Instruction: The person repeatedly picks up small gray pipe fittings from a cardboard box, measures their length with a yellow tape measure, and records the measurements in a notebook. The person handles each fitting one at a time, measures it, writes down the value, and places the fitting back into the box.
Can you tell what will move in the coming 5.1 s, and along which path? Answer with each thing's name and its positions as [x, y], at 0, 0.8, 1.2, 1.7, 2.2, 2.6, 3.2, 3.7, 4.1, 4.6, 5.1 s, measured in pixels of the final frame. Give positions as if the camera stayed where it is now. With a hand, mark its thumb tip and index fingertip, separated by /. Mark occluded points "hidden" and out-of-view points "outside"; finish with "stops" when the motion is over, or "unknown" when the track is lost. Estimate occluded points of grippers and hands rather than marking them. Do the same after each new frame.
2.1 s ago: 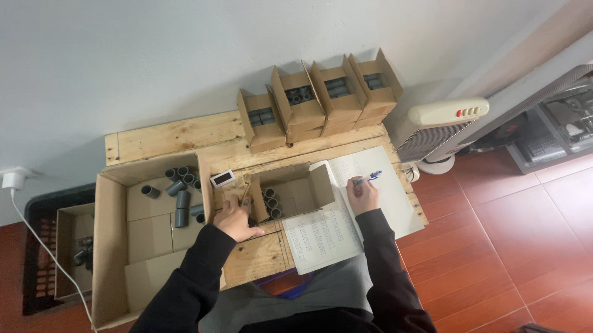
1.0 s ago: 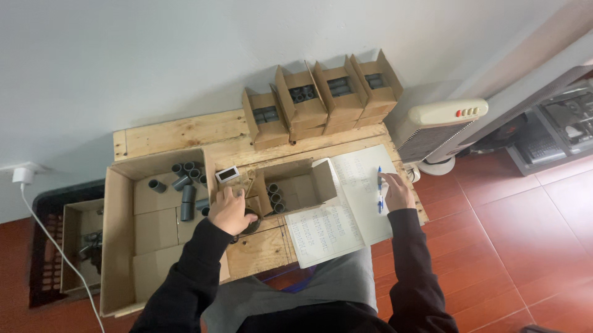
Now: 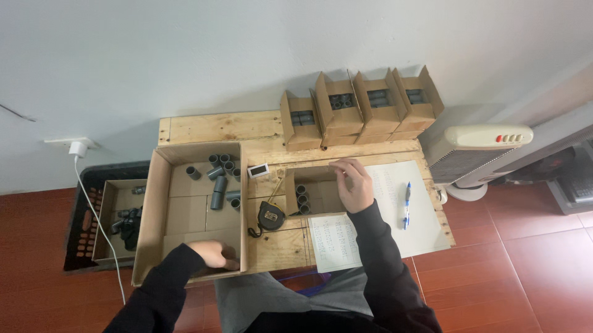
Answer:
black and yellow tape measure: [271, 216] [271, 216] [274, 215] [279, 182] [298, 189] stops
gray pipe fitting: [232, 265] [317, 160] [319, 151] stops
left hand: [241, 268]/[229, 261] [287, 201]/[275, 187] [278, 226]/[272, 214] [291, 193]/[283, 170] [303, 203]/[304, 166] stops
right hand: [340, 170]/[330, 164] [313, 165]/[312, 153] [312, 154]/[317, 146] [312, 156]/[316, 143] [315, 159]/[315, 144] [315, 160]/[315, 143] [315, 160]/[315, 144] [314, 159]/[315, 145] [313, 159]/[315, 144] [313, 155]/[312, 151] [313, 152]/[310, 147]

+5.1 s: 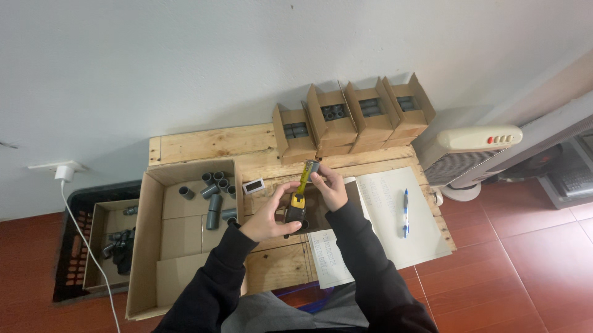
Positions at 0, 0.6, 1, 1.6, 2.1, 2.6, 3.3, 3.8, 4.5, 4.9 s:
right hand: [308, 169]/[304, 163] [310, 171]/[305, 164] [310, 171]/[306, 164] [323, 167]/[319, 158] [324, 169]/[315, 155] [324, 170]/[315, 156] [323, 170]/[320, 155] [312, 175]/[318, 160] stops

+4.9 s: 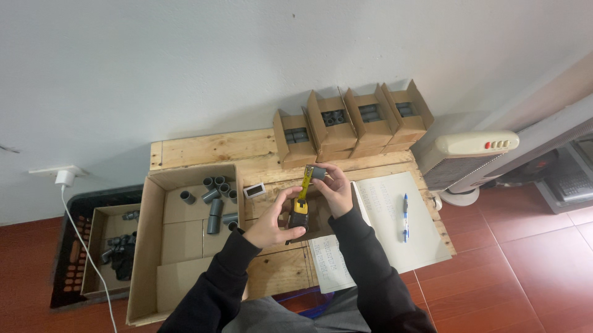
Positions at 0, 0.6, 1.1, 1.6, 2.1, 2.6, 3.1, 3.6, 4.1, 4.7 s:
blue and white pen: [405, 217] [405, 217] [405, 217] [405, 217] [405, 217] [405, 217] [405, 217] [410, 205] [408, 210] [392, 210]
black and yellow tape measure: [298, 215] [286, 201] [273, 229] [274, 234] [273, 238] [271, 244] stops
gray pipe fitting: [318, 172] [318, 170] [323, 177] [317, 181] [314, 190] [311, 225] stops
left hand: [307, 229]/[301, 188] [297, 221]/[290, 183] [281, 240]/[271, 226] [275, 246]/[266, 231] [288, 246]/[273, 192] [290, 243]/[282, 188] stops
right hand: [311, 180]/[317, 164] [317, 176]/[319, 162] [331, 173]/[324, 167] [323, 181]/[319, 173] [319, 189]/[317, 182] [314, 226]/[314, 220] [350, 205]/[345, 197] [406, 209]/[407, 192] [390, 204]/[391, 195] [374, 211]/[374, 210]

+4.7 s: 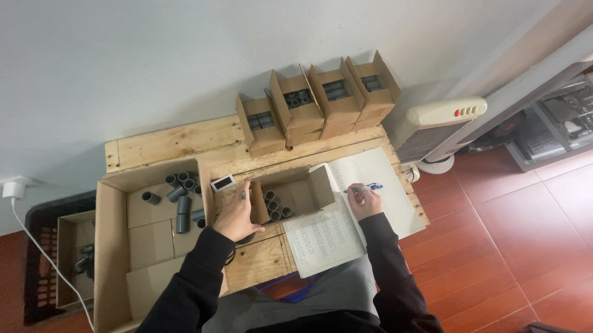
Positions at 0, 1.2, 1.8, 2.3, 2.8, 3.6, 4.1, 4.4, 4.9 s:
black and yellow tape measure: [246, 237] [246, 237] [246, 237] [246, 237] [246, 237] [245, 222] [251, 199] [256, 201] [255, 203]
gray pipe fitting: [197, 215] [197, 215] [197, 214] [196, 213] [243, 190] [277, 158] stops
left hand: [263, 230]/[249, 181] [262, 231]/[248, 180] [195, 207]/[201, 201] [189, 228]/[196, 224] [239, 191]/[241, 182] [254, 229]/[238, 209] [260, 213]/[259, 177] [261, 215]/[261, 180] [262, 215]/[261, 181]
right hand: [348, 190]/[348, 189] [384, 188]/[372, 178] [355, 176]/[341, 169] [307, 173]/[295, 168] [250, 192]/[241, 178] [270, 165]/[274, 153] stops

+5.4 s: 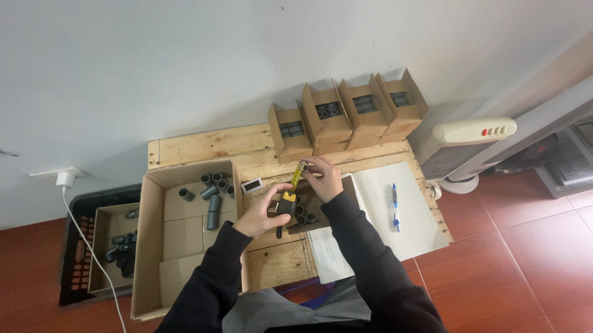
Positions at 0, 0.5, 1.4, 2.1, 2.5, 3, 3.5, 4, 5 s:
left hand: [290, 217]/[290, 185] [289, 217]/[290, 185] [297, 220]/[292, 184] [299, 220]/[293, 183] [299, 219]/[292, 183] [297, 216]/[289, 180] [300, 224]/[296, 186] stops
right hand: [300, 174]/[301, 158] [301, 173]/[301, 157] [298, 160]/[296, 153] [299, 161]/[297, 154] [300, 160]/[297, 154] [307, 157]/[302, 154] [312, 157]/[302, 158] [315, 158]/[305, 160] [313, 163]/[309, 151]

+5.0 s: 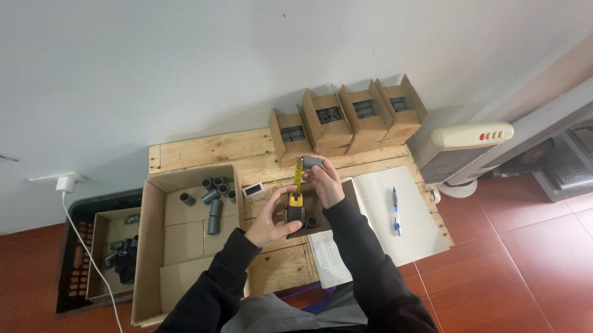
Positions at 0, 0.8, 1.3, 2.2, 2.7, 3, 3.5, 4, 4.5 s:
black and yellow tape measure: [295, 208] [296, 210] [296, 210] [283, 201] [272, 223] [276, 228] hidden hidden hidden
gray pipe fitting: [312, 163] [309, 166] [309, 166] [309, 163] [317, 175] [308, 189] [309, 212] stops
left hand: [302, 226]/[296, 189] [303, 228]/[295, 191] [303, 227]/[296, 189] [295, 218]/[283, 178] [278, 236]/[268, 209] [285, 241]/[272, 211] [288, 240]/[281, 182] stops
right hand: [314, 167]/[310, 156] [305, 171]/[306, 156] [305, 171]/[306, 156] [311, 168]/[311, 154] [322, 176]/[319, 167] [312, 192]/[309, 181] [307, 209]/[309, 208] [363, 190]/[356, 185] [394, 197]/[389, 188]

